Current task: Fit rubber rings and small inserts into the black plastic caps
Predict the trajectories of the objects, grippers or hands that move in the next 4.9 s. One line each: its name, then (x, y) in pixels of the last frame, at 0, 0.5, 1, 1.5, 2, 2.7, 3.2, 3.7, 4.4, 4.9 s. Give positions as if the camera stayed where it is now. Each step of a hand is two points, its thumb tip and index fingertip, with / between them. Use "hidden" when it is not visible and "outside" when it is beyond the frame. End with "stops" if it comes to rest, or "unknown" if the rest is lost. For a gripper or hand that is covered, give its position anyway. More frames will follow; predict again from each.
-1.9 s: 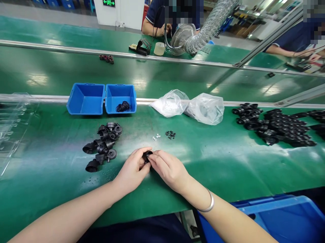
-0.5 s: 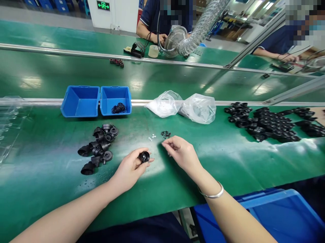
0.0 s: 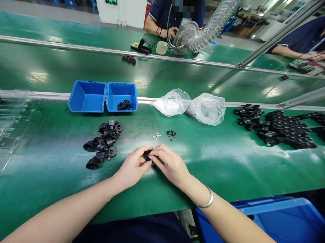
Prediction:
black plastic cap: (147, 155) (146, 153) (147, 154) (149, 159) (176, 150) hidden hidden hidden hidden hidden
black plastic cap: (112, 152) (112, 152) (112, 152) (112, 152) (112, 152) (112, 152) (110, 154) (154, 157) (150, 155) (147, 153)
left hand: (151, 163)/(154, 151) (151, 161)/(152, 148) (153, 161)/(153, 148) (151, 158)/(156, 152) (155, 161)/(155, 150) (159, 168)/(158, 181) (160, 184)/(152, 195) (154, 170)/(151, 151) (152, 158)/(156, 157) (157, 157)/(156, 147)
right hand: (153, 156)/(149, 156) (155, 164)/(146, 153) (157, 162)/(148, 150) (159, 162)/(152, 149) (174, 154)/(175, 145) (161, 144)/(158, 135) (110, 162)/(109, 151) (161, 161)/(154, 153) (158, 138)/(157, 140) (161, 144)/(159, 148)

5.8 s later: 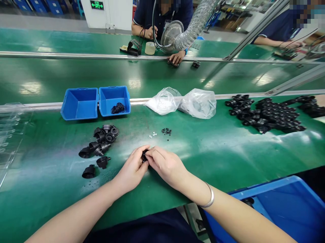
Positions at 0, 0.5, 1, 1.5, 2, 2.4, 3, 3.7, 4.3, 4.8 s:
left hand: (146, 162)/(149, 147) (145, 162)/(148, 146) (152, 159)/(151, 147) (153, 161)/(153, 149) (151, 163)/(152, 148) (149, 162)/(151, 148) (147, 163)/(151, 149) (147, 163)/(151, 149) (146, 163)/(151, 149) (149, 159)/(155, 156)
right hand: (150, 156)/(146, 156) (148, 156)/(147, 157) (171, 138)/(170, 137) (171, 140)/(170, 143) (152, 159)/(147, 157) (151, 162)/(144, 155) (150, 165)/(143, 158) (151, 166)/(141, 156) (153, 167)/(143, 157) (161, 159)/(154, 146)

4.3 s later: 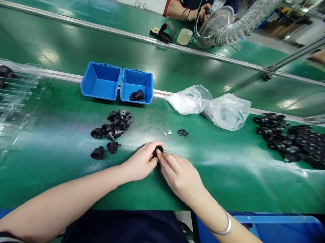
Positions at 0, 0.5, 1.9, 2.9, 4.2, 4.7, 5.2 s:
black plastic cap: (158, 151) (162, 156) (296, 153) hidden hidden hidden hidden
black plastic cap: hidden hidden hidden (146, 137) (160, 155) (157, 153) (158, 156)
left hand: (157, 159)/(165, 147) (164, 156)/(169, 155) (159, 157)/(167, 142) (148, 144)/(150, 136) (166, 148)/(166, 146) (160, 163)/(166, 148) (156, 163)/(166, 150)
right hand: (163, 165)/(155, 153) (175, 160)/(174, 145) (236, 144)/(241, 139) (168, 135)/(168, 136) (176, 148)/(172, 151) (165, 160)/(161, 157) (164, 161)/(158, 159)

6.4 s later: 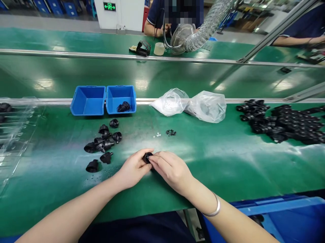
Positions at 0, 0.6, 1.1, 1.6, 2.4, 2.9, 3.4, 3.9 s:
black plastic cap: (117, 137) (117, 137) (117, 137) (117, 137) (119, 133) (142, 151) (149, 161) (149, 160)
left hand: (155, 166)/(155, 152) (151, 162)/(151, 147) (152, 164)/(153, 150) (147, 159)/(153, 148) (119, 140)/(120, 130) (145, 155)/(147, 147) (155, 167)/(155, 156) (154, 167)/(155, 157)
right hand: (154, 162)/(149, 160) (153, 166)/(144, 155) (155, 165)/(145, 155) (151, 168)/(146, 154) (198, 139)/(198, 137) (161, 135)/(160, 137) (162, 139)/(161, 141) (161, 138)/(160, 140)

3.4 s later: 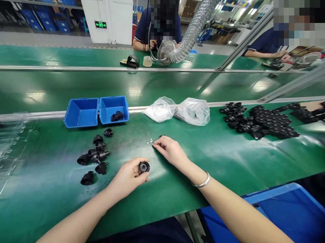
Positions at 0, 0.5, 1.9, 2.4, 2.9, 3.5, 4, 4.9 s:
left hand: (150, 173)/(149, 163) (149, 173)/(150, 163) (149, 175)/(153, 163) (150, 174)/(153, 163) (148, 175)/(151, 164) (149, 175)/(151, 165) (147, 174)/(151, 163) (149, 170)/(155, 167)
right hand: (155, 144)/(154, 147) (154, 144)/(153, 146) (163, 149)/(160, 150) (163, 144)/(163, 147) (150, 169)/(146, 169) (153, 174)/(146, 168) (153, 179)/(144, 168) (155, 179)/(148, 164)

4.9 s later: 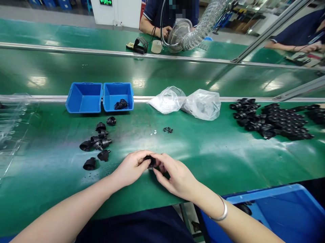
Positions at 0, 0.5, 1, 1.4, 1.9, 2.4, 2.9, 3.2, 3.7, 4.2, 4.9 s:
black plastic cap: (150, 162) (158, 161) (243, 121) hidden hidden hidden hidden hidden hidden hidden hidden
black plastic cap: (90, 164) (90, 164) (92, 163) (94, 163) (154, 174) (145, 155) (145, 155) (143, 154) (147, 158) stops
left hand: (152, 160)/(159, 157) (156, 168)/(159, 152) (122, 161)/(119, 150) (98, 166)/(95, 158) (161, 166)/(162, 168) (144, 148)/(155, 153) (144, 149)/(156, 156) (153, 156)/(152, 149) (149, 163)/(155, 151) (149, 163)/(154, 147) (152, 161)/(151, 146)
right hand: (158, 169)/(151, 154) (160, 164)/(158, 154) (173, 143)/(171, 141) (153, 135)/(154, 137) (155, 135)/(155, 138) (158, 135)/(157, 137) (156, 147)/(155, 151) (160, 146)/(159, 149) (153, 159)/(148, 160) (153, 157)/(149, 160) (163, 146)/(160, 148)

